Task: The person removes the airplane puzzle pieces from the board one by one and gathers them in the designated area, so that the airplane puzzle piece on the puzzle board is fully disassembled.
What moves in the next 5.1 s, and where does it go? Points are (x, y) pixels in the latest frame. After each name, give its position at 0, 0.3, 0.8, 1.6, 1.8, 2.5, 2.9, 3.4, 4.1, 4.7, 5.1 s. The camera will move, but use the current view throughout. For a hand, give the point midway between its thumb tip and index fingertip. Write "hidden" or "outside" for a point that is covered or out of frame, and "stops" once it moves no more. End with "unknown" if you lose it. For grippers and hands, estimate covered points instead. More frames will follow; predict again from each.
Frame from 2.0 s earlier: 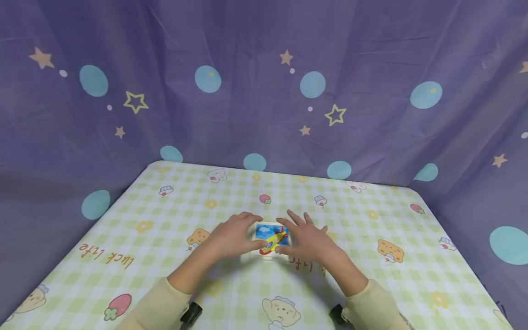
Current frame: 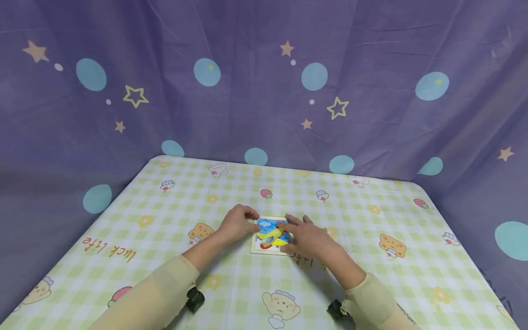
blue puzzle piece with white cloud: (264, 224) (263, 223) (264, 223) (264, 223) (263, 223) (246, 222) (237, 220) (226, 219) (214, 219) (208, 221) (208, 222)
left hand: (254, 224) (254, 222) (254, 220) (254, 218) (253, 217) (238, 215) (228, 215) (217, 214) (205, 215) (201, 217) (200, 217)

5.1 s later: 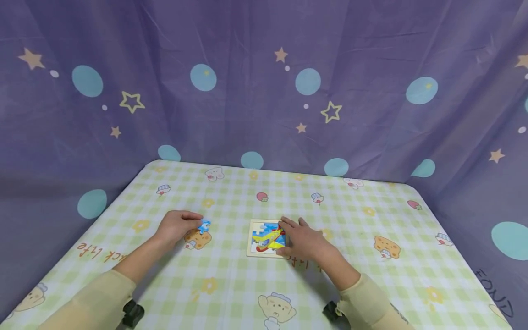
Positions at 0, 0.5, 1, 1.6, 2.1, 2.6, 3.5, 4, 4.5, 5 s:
left hand: (196, 221) (196, 221) (198, 215) (214, 215) (229, 214) (242, 214) (260, 215) (261, 217) (258, 225) (259, 228)

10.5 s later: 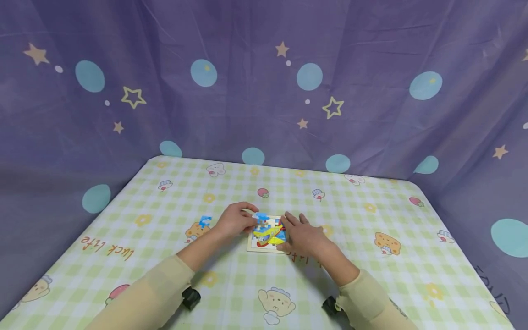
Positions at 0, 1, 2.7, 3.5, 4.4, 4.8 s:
blue sky puzzle piece: (261, 217) (241, 218) (223, 221) stops
left hand: (253, 218) (231, 217) (212, 219) (212, 210) (230, 210) (240, 211)

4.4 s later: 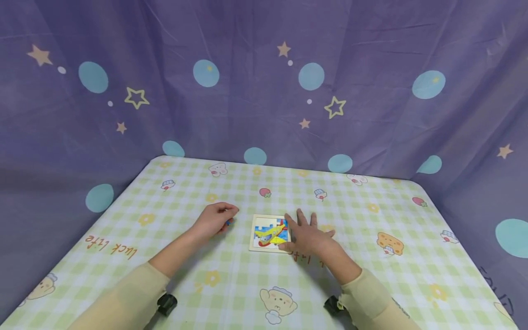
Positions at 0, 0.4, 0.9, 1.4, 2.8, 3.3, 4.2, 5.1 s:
left hand: (232, 210) (242, 210) (253, 212) (265, 214) (271, 222) (272, 220) (273, 220) (266, 216)

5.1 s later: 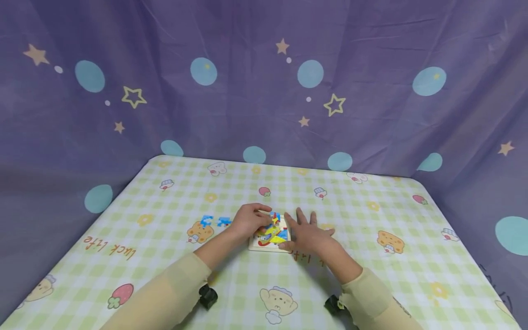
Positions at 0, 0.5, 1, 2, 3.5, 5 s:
puzzle piece with red and yellow airplane tail: (276, 218) (267, 217) (256, 219) (246, 221) hidden hidden
left hand: (266, 215) (259, 214) (248, 215) (237, 217) (243, 220) (251, 232)

